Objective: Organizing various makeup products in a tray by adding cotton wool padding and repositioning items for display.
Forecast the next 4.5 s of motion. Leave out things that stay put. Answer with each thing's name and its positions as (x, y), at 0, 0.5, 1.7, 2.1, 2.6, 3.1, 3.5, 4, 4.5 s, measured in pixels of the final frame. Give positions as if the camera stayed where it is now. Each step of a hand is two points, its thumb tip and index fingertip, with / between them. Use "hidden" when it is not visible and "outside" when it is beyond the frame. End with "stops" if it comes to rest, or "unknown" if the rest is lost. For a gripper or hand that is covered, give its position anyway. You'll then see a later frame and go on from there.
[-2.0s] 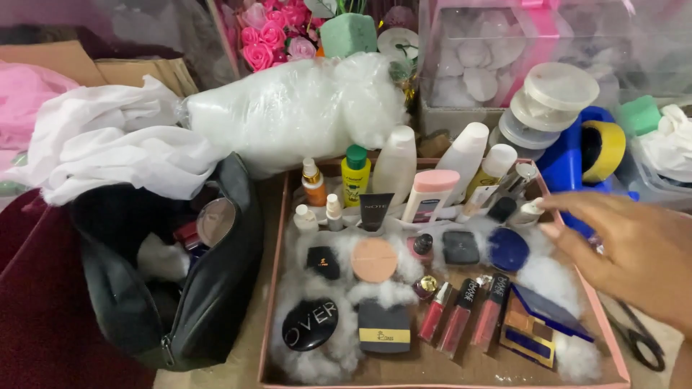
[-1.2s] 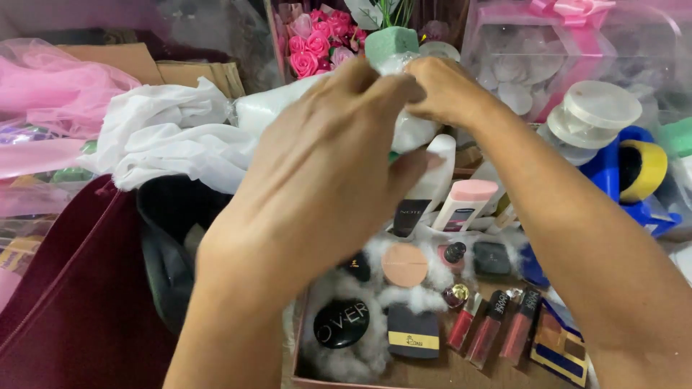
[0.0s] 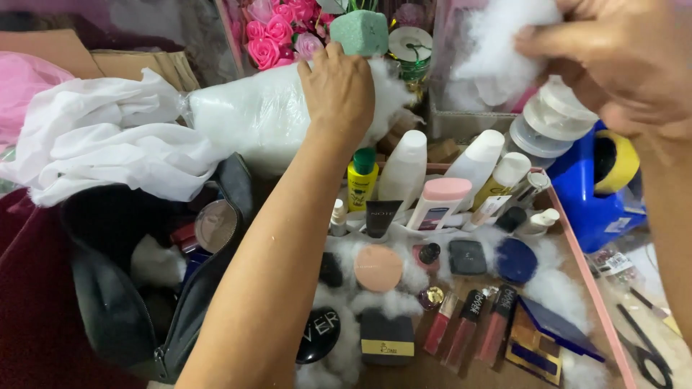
small cotton wool tuft: (506, 45) (514, 252) (493, 292) (491, 287) (486, 283) (487, 284) (485, 281) (491, 283) (479, 280)
left hand: (350, 76)/(355, 77) (485, 231)/(487, 197) (458, 286)/(463, 292) (470, 298)/(468, 301) (462, 296)/(461, 301) (479, 316)/(462, 297) (469, 301)/(460, 300) (458, 294)/(457, 295) (472, 326)/(455, 307)
right hand: (514, 46)/(518, 33) (506, 265)/(488, 244) (512, 284)/(497, 289) (508, 285)/(483, 280) (516, 295)/(489, 294) (514, 287)/(495, 289) (512, 296)/(507, 301) (506, 260)/(493, 255) (514, 296)/(504, 302)

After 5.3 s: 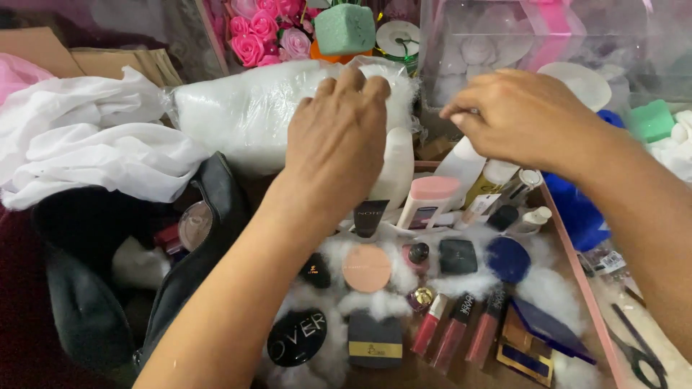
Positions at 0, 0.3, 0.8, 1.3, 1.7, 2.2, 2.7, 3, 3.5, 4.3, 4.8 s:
large cotton wool tuft: hidden hidden (379, 81) (376, 87) (382, 84) (398, 88) (401, 81) (500, 42) (571, 206) (426, 376) (414, 382)
left hand: (357, 126)/(378, 112) (344, 117)/(350, 55) (359, 124)/(351, 70) (348, 108)/(350, 88) (368, 131)/(354, 67) (369, 106)/(369, 75) (357, 109)/(356, 102) (350, 111)/(358, 100) (568, 282)/(511, 131) (373, 371)/(378, 355) (350, 380)/(347, 386)
right hand: (458, 121)/(447, 124) (382, 115)/(413, 113) (389, 107)/(407, 104) (379, 114)/(390, 106) (416, 103)/(410, 104) (415, 89)/(403, 82) (414, 83)/(398, 72) outside/(531, 3) (553, 222)/(561, 172) (465, 378)/(439, 360) outside/(442, 382)

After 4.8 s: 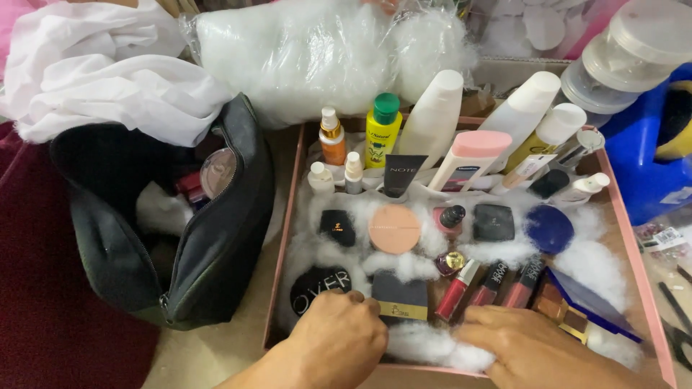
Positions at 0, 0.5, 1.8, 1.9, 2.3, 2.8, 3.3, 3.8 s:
large cotton wool tuft: (435, 346) (403, 344) (412, 346) (413, 346) (392, 357) stops
left hand: (368, 338)/(364, 344) (371, 324)/(365, 328) (386, 374)/(356, 363) (378, 368)/(358, 362) (414, 371)/(376, 314) (386, 339)/(375, 311) (363, 345)/(359, 359) (364, 346)/(362, 352)
right hand: (499, 360)/(461, 348) (434, 358)/(419, 347) (464, 375)/(442, 356) (468, 379)/(447, 357) (417, 341)/(404, 296) (392, 329)/(385, 270) (388, 300)/(379, 294) (375, 305)/(371, 298)

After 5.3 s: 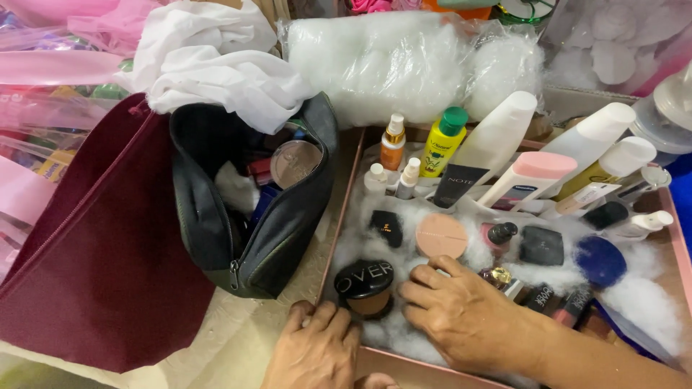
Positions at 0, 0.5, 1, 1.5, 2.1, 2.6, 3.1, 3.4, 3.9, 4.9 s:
left hand: (397, 377)/(348, 341) (397, 381)/(352, 343) (386, 347)/(390, 338) (393, 338)/(384, 309) (374, 261)/(360, 252) (356, 246)/(361, 256) (360, 270)/(364, 252) (369, 307)/(365, 290) (392, 306)/(390, 289) (391, 295)/(393, 298)
right hand: (414, 317)/(419, 317) (402, 319)/(417, 313) (406, 302)/(408, 286) (404, 278)/(411, 263) (391, 245)/(391, 246) (415, 251)/(411, 253) (441, 297)/(436, 295) (401, 320)/(410, 296) (431, 316)/(428, 302) (427, 312)/(436, 313)

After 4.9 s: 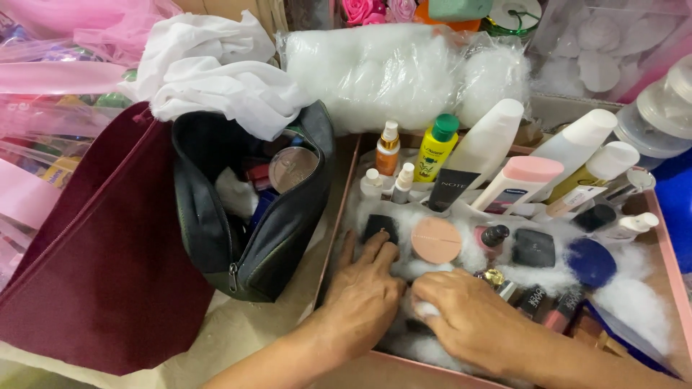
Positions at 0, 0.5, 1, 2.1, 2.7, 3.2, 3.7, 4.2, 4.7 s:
little ball of cotton wool: (426, 309) (483, 318) hidden hidden hidden hidden hidden (368, 329) (391, 335)
left hand: (387, 296)/(389, 299) (389, 319)/(393, 286) (374, 371)/(353, 339) (372, 380)/(346, 340) (368, 379)/(346, 339) (386, 382)/(343, 342) (373, 380)/(328, 316) (342, 385)/(327, 334) (345, 379)/(318, 348)
right hand: (423, 313)/(431, 313) (475, 326)/(463, 324) (419, 326)/(405, 319) (414, 318)/(403, 317) (429, 315)/(393, 296) (420, 308)/(414, 309) (404, 339)/(364, 317) (377, 337)/(362, 337) (397, 342)/(385, 340)

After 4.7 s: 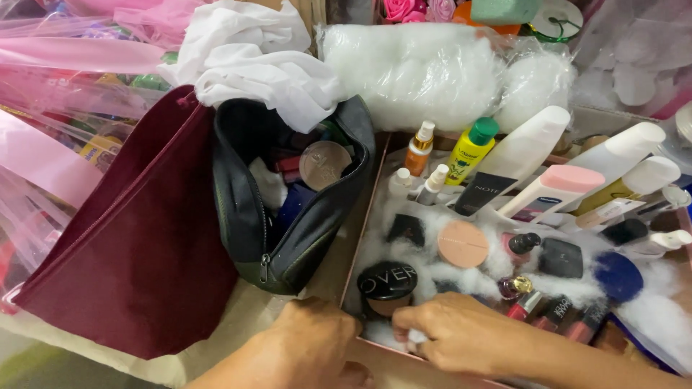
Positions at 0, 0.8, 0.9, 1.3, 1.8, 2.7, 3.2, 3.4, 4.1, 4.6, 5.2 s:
little ball of cotton wool: (416, 338) (428, 341) (426, 345) (435, 350) (535, 348) (524, 352) (560, 360) (503, 371) (538, 377) (575, 361) (550, 316)
left hand: (369, 380)/(340, 348) (383, 386)/(382, 304) (392, 375)/(401, 311) outside/(380, 346) outside/(378, 347) (452, 342)/(444, 342) (431, 340)/(422, 343) (440, 333)/(431, 335) (393, 329)/(399, 338) outside/(488, 372) (530, 311)/(536, 281)
right hand: (423, 346)/(409, 343) (436, 349)/(422, 325) (439, 355)/(429, 343) (446, 357)/(438, 349) (514, 352)/(509, 353) (510, 354)/(501, 360) (534, 361)/(517, 346) (503, 377)/(489, 356) (537, 383)/outside (553, 368)/(544, 359) (541, 322)/(546, 304)

